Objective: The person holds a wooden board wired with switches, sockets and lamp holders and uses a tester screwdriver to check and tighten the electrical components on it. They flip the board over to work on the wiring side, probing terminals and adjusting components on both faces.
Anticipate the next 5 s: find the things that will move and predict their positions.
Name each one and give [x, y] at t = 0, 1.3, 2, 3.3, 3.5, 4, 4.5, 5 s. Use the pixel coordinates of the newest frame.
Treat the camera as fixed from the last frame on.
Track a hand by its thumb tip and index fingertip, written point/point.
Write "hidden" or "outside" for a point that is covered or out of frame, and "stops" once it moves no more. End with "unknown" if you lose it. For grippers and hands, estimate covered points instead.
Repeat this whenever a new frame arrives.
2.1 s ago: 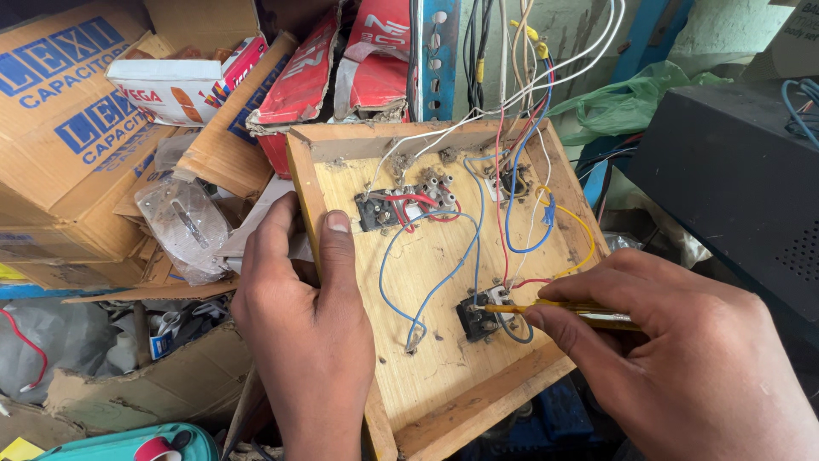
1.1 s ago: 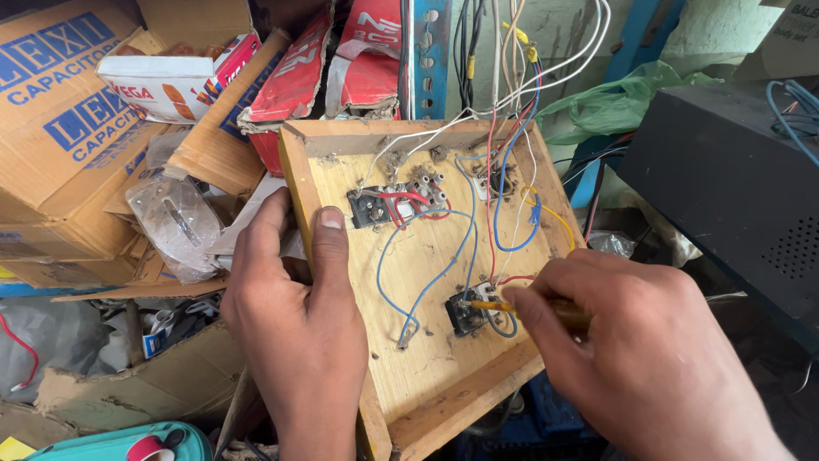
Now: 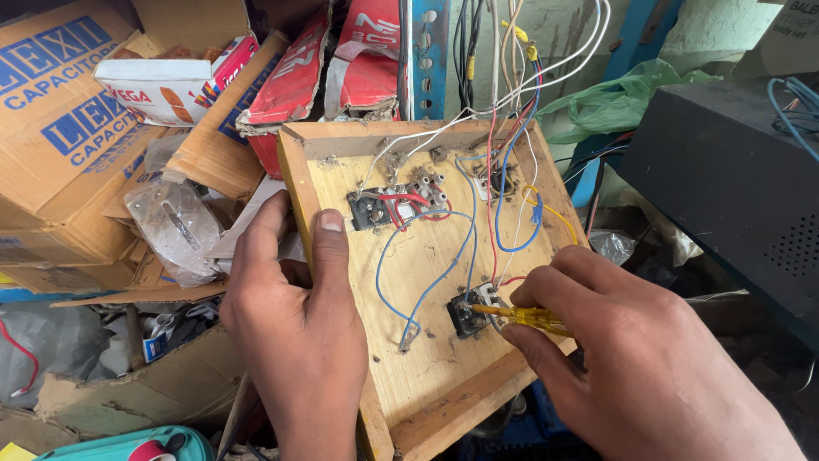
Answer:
yellow tester screwdriver: [535, 318] [607, 316] [584, 316] [580, 301] [567, 301] [561, 288] [573, 288] [596, 296]
right hand: [514, 340]/[526, 316] [578, 323]/[590, 302] [543, 301]/[564, 301] [525, 290]/[548, 295] [518, 314]/[544, 286] [532, 311]/[540, 283] [519, 282]/[549, 289] [579, 309]/[583, 277]

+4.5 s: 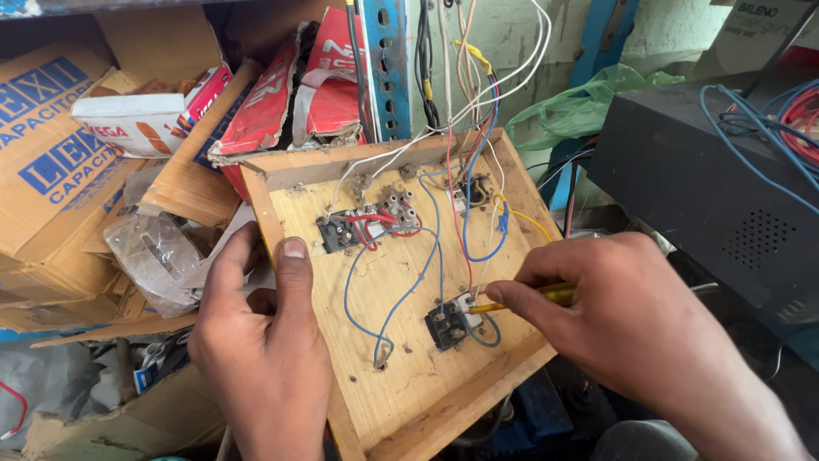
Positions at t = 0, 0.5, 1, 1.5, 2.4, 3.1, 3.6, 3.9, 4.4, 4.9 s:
yellow tester screwdriver: [543, 296] [565, 302] [547, 300] [549, 298] [548, 297] [543, 294] [541, 286] [545, 282] [572, 302] [560, 310]
right hand: [490, 293]/[521, 298] [550, 316]/[553, 284] [526, 317]/[525, 289] [529, 312]/[535, 290] [525, 309]/[530, 288] [521, 309]/[526, 288] [516, 300]/[525, 285] [514, 292]/[519, 286] [549, 305]/[552, 294] [542, 317]/[544, 301]

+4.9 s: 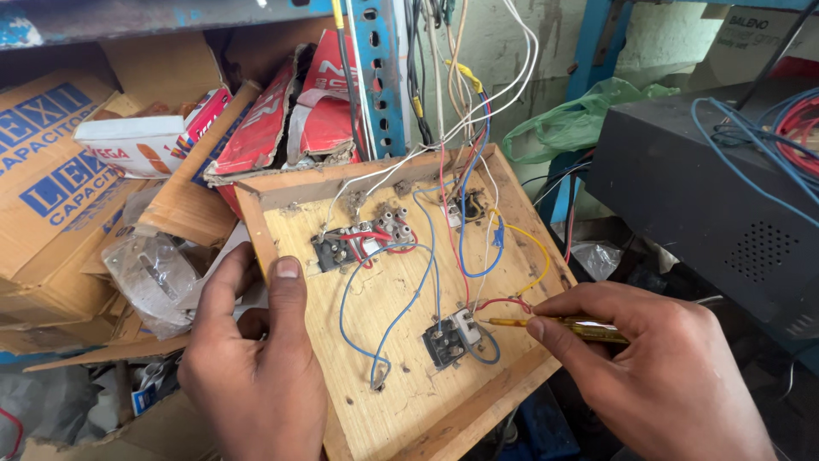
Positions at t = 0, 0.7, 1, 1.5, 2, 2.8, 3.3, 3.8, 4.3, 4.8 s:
wooden switchboard with wiring: [407, 302] [408, 301] [408, 300] [408, 298] [410, 297] [426, 326] [430, 325] [424, 275] [427, 284] [425, 288]
yellow tester screwdriver: [563, 327] [553, 327] [549, 315] [596, 303] [651, 291] [679, 301] [723, 142] [668, 147] [612, 94] [561, 137]
left hand: [287, 264]/[258, 239] [288, 261]/[259, 239] [290, 264]/[259, 239] [282, 267]/[263, 243] [285, 265]/[260, 241] [270, 278]/[241, 257] [267, 272]/[242, 256] [287, 260]/[255, 245] [287, 264]/[258, 253] [285, 265]/[258, 252]
right hand: [544, 334]/[546, 317] [527, 335]/[531, 318] [518, 321]/[520, 310] [567, 302]/[573, 279] [629, 291]/[645, 269] [642, 300]/[643, 261] [729, 163]/[739, 109] [668, 149]/[672, 131] [588, 102]/[601, 71] [550, 134]/[595, 87]

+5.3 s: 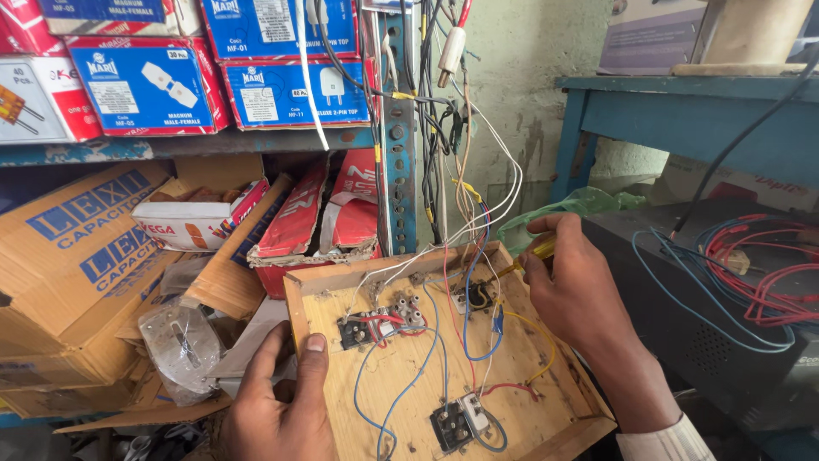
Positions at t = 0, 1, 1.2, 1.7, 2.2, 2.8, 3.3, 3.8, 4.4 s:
right hand: [524, 256]/[541, 230] [524, 260]/[536, 231] [528, 259]/[537, 232] [528, 258]/[536, 232] [522, 259]/[529, 238] [517, 260]/[521, 250] [518, 262]/[522, 258] [516, 260]/[526, 258] [519, 254]/[532, 261]

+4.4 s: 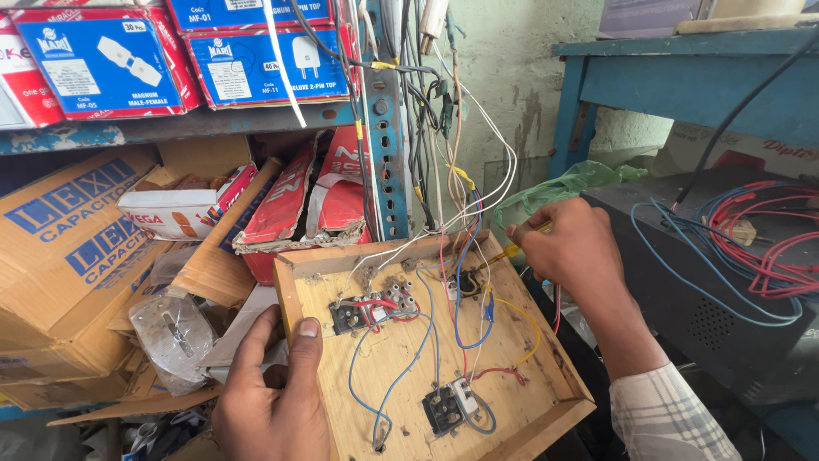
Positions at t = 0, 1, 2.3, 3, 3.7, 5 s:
yellow tester screwdriver: [522, 242] [540, 228] [503, 251] [493, 252] [509, 247] [493, 246]
right hand: [513, 233]/[527, 239] [544, 201]/[556, 216] [488, 257]/[507, 247] [488, 258]/[480, 244] [499, 252]/[501, 240] [487, 259]/[480, 244]

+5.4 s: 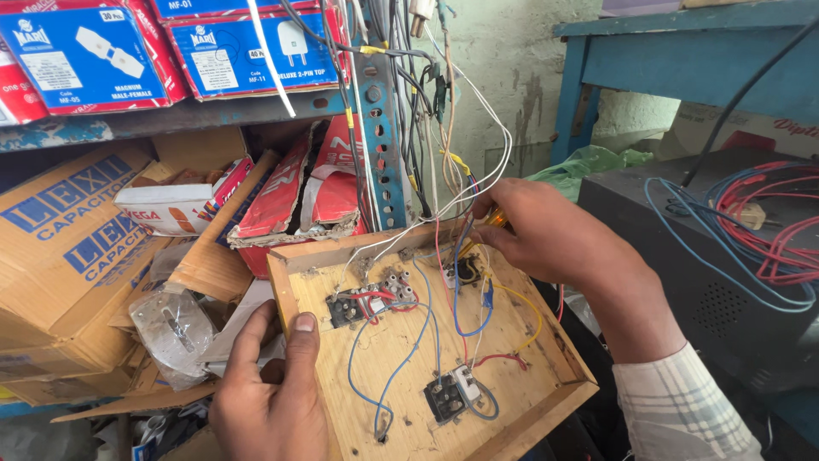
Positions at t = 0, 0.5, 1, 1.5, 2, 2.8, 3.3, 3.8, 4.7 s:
right hand: [473, 234]/[478, 221] [475, 230]/[496, 224] [478, 239]/[478, 225] [487, 240]/[496, 228] [480, 236]/[477, 223] [482, 236]/[483, 226] [478, 235]/[488, 228] [484, 235]/[499, 227] [472, 233]/[492, 224]

